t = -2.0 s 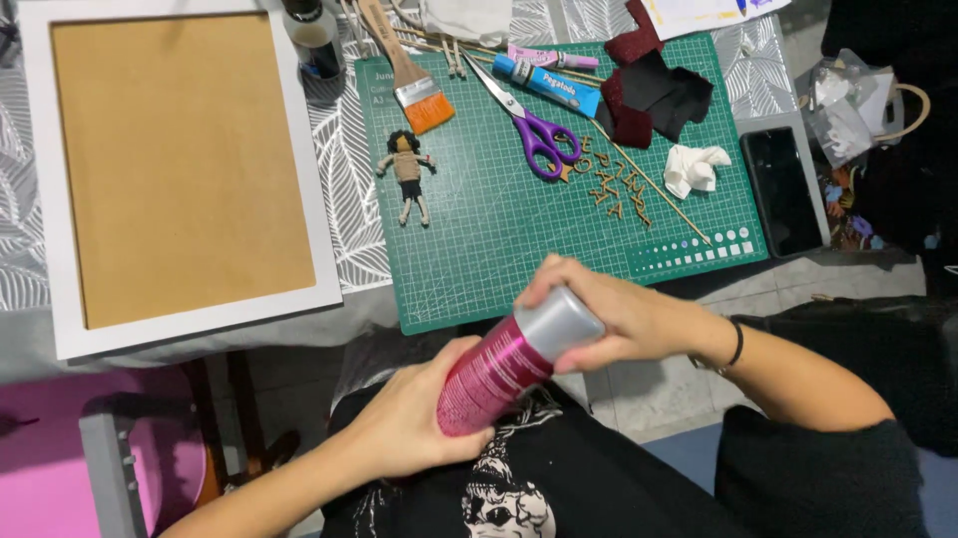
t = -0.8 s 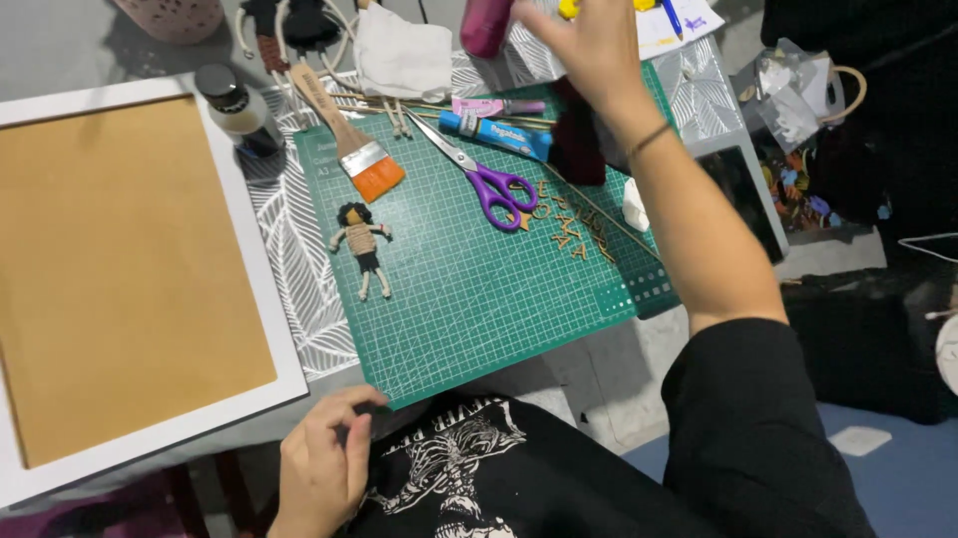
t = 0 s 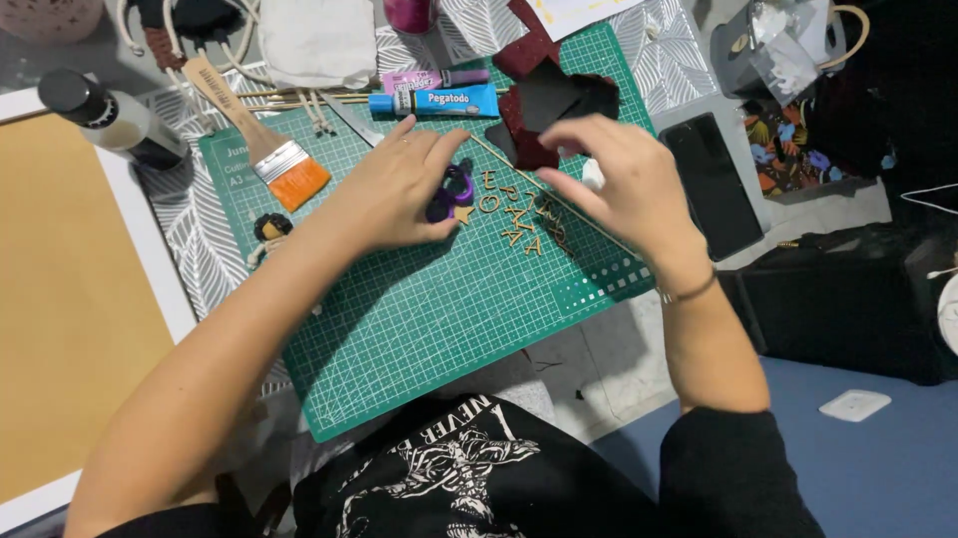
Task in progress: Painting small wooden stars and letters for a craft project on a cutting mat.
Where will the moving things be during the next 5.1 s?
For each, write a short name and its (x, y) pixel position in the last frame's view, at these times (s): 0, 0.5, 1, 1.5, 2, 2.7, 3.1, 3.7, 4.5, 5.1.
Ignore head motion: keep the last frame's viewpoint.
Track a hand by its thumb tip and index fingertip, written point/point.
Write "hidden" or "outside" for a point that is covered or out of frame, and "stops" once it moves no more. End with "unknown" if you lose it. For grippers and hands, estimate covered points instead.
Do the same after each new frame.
purple scissors: (434, 173) (360, 124) (378, 158) stops
wooden star: (463, 214) (463, 214) (463, 214) (463, 214) (463, 214) (427, 284) hidden hidden hidden hidden
wooden letter O: (488, 203) (488, 203) (475, 232) (460, 263) stops
left hand: (458, 225)/(466, 134) (431, 232)/(445, 164) (472, 260)/(481, 190) (453, 329)/(448, 255) (403, 348)/(392, 288) (439, 340)/(428, 284) (489, 324)/(481, 265) (525, 279)/(531, 222) (541, 233)/(542, 222) (516, 215)/(517, 208)
right hand: (539, 173)/(544, 144) (519, 288)/(542, 204) (474, 307)/(491, 204) (470, 274)/(476, 176) (479, 309)/(478, 213) (553, 277)/(567, 195) (521, 321)/(540, 230) (539, 260)/(554, 225) (555, 252)/(554, 236) (541, 245)/(545, 227)

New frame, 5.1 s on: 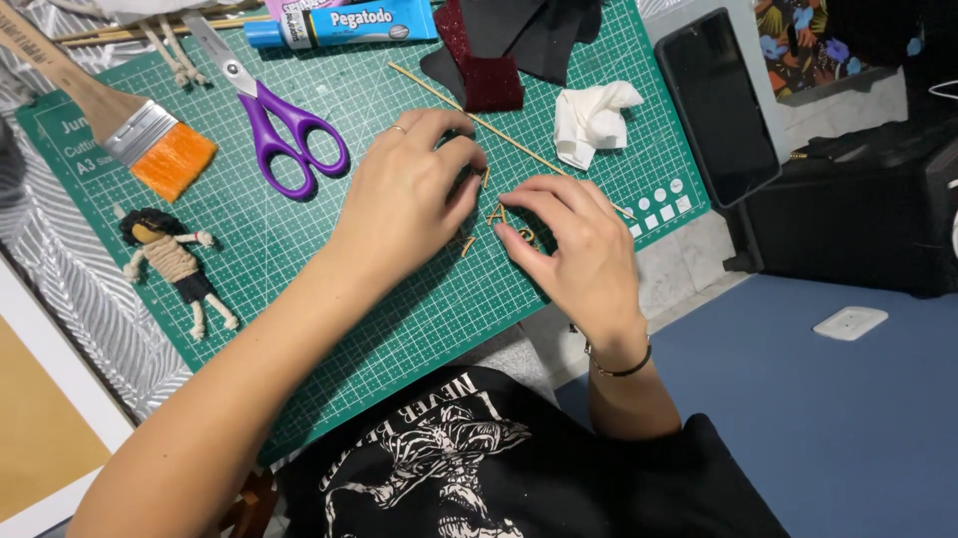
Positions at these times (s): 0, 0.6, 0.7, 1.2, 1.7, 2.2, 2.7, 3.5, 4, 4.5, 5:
wooden letter O: (402, 248) (402, 248) (402, 248) (402, 248) (409, 248) (402, 270) stops
wooden letter P: hidden hidden hidden (516, 243) (490, 253) (463, 279) stops
left hand: (468, 181)/(469, 172) (435, 204)/(437, 187) (436, 219)/(429, 197) (363, 346)/(343, 307) (414, 320)/(401, 256) (405, 338)/(396, 281) (398, 374)/(400, 333) (386, 354)/(364, 293) (437, 308)/(427, 232) (435, 306)/(426, 239) (393, 340)/(391, 286)
right hand: (500, 223)/(502, 199) (507, 208)/(508, 199) (519, 205)/(519, 196) (457, 305)/(448, 280) (498, 272)/(492, 248) (493, 287)/(506, 245) (493, 281)/(488, 262) (465, 318)/(447, 256) (472, 294)/(451, 246) (469, 241)/(458, 188) (442, 206)/(449, 184)

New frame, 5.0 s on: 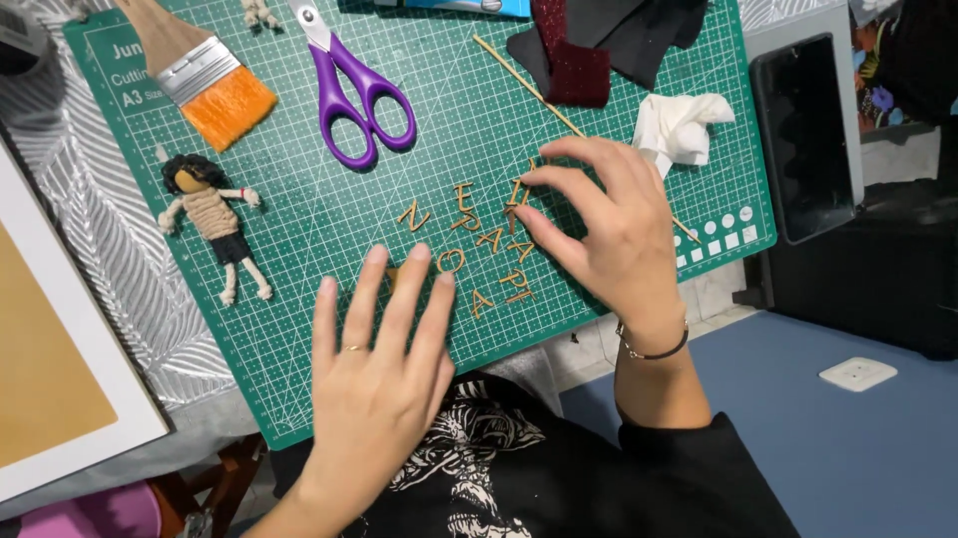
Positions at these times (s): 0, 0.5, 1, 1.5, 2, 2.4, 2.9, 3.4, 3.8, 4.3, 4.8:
wooden letter I: (519, 194) (527, 201) (538, 213) stops
translucent plastic bottle: hidden hidden hidden hidden hidden hidden outside outside (12, 444) (334, 490) (373, 530)
left hand: (442, 336)/(451, 278) (389, 346)/(401, 302) (369, 345)/(378, 309) (373, 348)/(381, 308) (406, 355)/(398, 283) (411, 362)/(381, 296) (396, 420)/(359, 373) (166, 441)/(96, 434) (160, 385)/outside (402, 493)/(370, 442) outside/(419, 463)
right hand: (516, 200)/(529, 177) (525, 211)/(534, 178) (539, 218)/(545, 197) (590, 196)/(552, 171) (572, 271)/(556, 272) (541, 280)/(522, 279) outside unknown

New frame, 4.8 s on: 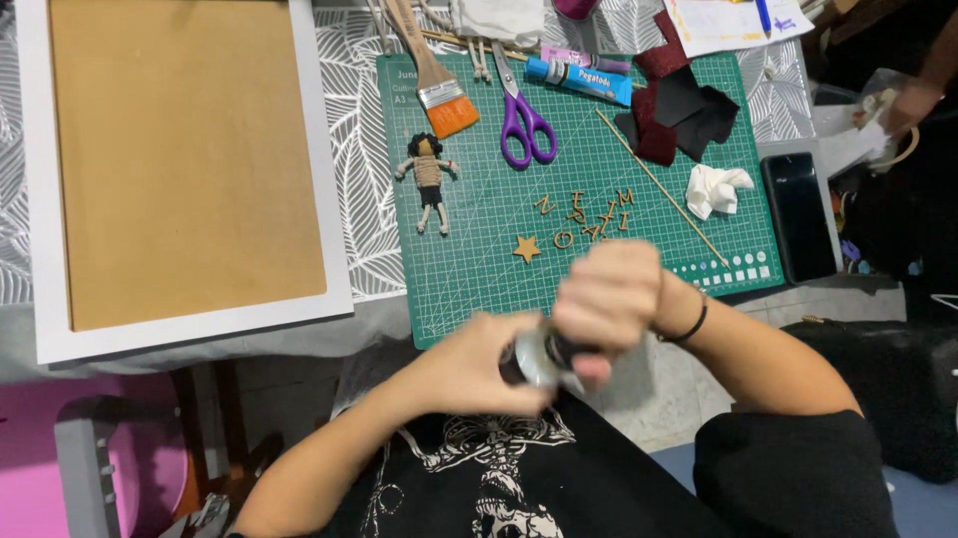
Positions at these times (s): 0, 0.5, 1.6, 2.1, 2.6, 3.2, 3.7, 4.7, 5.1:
translucent plastic bottle: (531, 360) (533, 350) (480, 256) stops
black bottle cap: (569, 348) (573, 340) (493, 243) stops
thin black paintbrush: hidden hidden hidden hidden hidden (804, 297) (812, 317) (786, 352) (766, 352)
crumpled white tissue: (717, 190) (717, 190) (717, 190) (717, 190) (717, 190) (731, 187) (760, 204) (667, 313) (638, 336)
left hand: (545, 394)/(546, 347) (543, 391)/(546, 346) (504, 284)/(486, 231) (496, 308)/(446, 246) (540, 351)/(540, 329) (724, 190)/(731, 152) (762, 175)/(745, 175) (659, 319)/(655, 297) (645, 331)/(651, 313)

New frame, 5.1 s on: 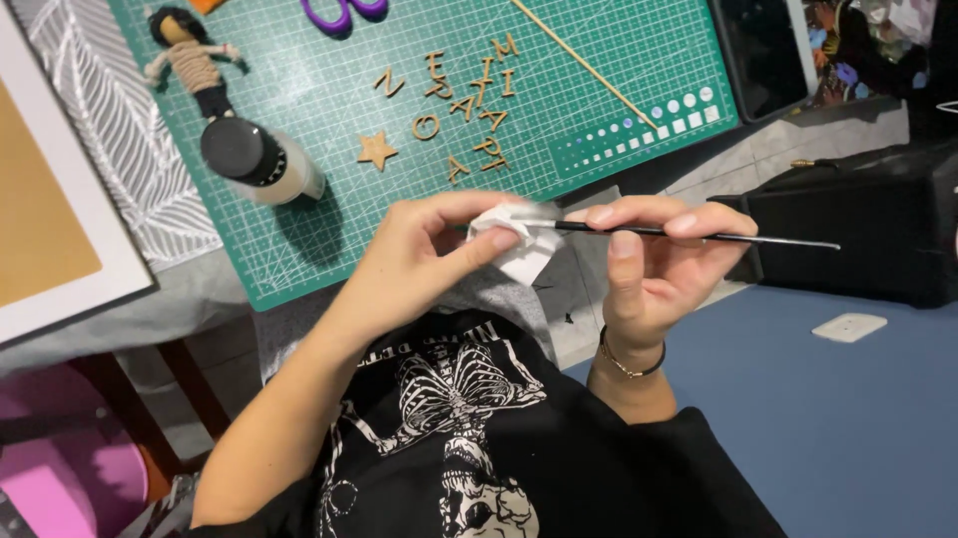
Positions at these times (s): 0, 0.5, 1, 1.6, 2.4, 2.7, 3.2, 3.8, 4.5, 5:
thin black paintbrush: (674, 233) (626, 241) (577, 229) (590, 209) (572, 275) (562, 234) (584, 202) (706, 162) (557, 278) (462, 259)
crumpled white tissue: (516, 242) (475, 284) (462, 309) (432, 277) (433, 312) (441, 322) (440, 317) (624, 117) (634, 34) (634, 34)
left hand: (513, 235)/(525, 208) (481, 276)/(492, 266) (462, 296)/(472, 287) (425, 284)/(432, 247) (428, 287)/(439, 271) (434, 294)/(444, 291) (431, 296)/(431, 291) (475, 313)/(495, 284) (436, 339)/(446, 316) (429, 394)/(435, 384)
right hand: (625, 227)/(676, 228) (558, 256)/(563, 242) (549, 245)/(539, 238) (586, 221)/(577, 206) (484, 278)/(520, 265) (522, 253)/(539, 238) (595, 193)/(601, 186) (678, 80)/(667, 107) (473, 312)/(499, 301) (451, 303)/(458, 279)

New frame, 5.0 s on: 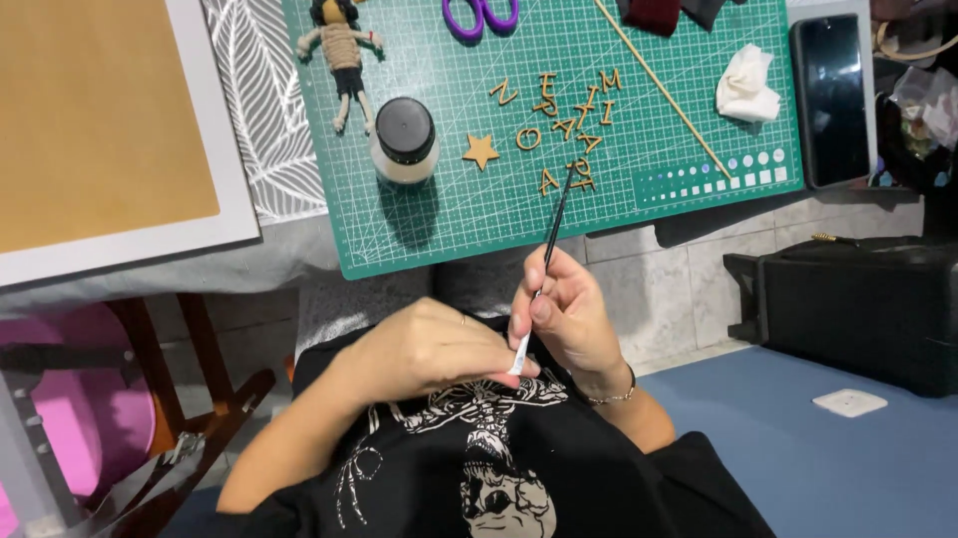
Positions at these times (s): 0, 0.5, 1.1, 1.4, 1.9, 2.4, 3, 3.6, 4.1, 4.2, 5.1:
translucent plastic bottle: (404, 152) (404, 152) (404, 152) (404, 152) (404, 152) (404, 152) (413, 173) (416, 176) (422, 196) (423, 200) (408, 195)
black bottle cap: (404, 126) (404, 126) (404, 126) (404, 126) (404, 126) (404, 126) (446, 64) (428, 74) stops
thin black paintbrush: (545, 263) (555, 264) (568, 251) (565, 253) (567, 272) (571, 10) (554, 85) (640, 69) (631, 211) (623, 230) outside
left hand: (519, 378)/(525, 370) (508, 369)/(522, 353) (495, 348)/(510, 343) (495, 356)/(510, 342) (489, 384)/(507, 374) (403, 249)/(337, 176) (439, 198)/(397, 120) (442, 201)/(403, 133) (422, 210)/(405, 144) (421, 211)/(405, 146) (441, 223)/(397, 151)
right hand: (531, 301)/(534, 281) (539, 285)/(544, 265) (538, 278)/(547, 260) (538, 279)/(547, 261) (536, 319)/(545, 295) (443, 183)/(440, 84) (447, 104)/(402, 29) (645, 57)/(554, 53) (638, 215)/(620, 198) (613, 232)/(609, 217) (543, 60)/(505, 35)

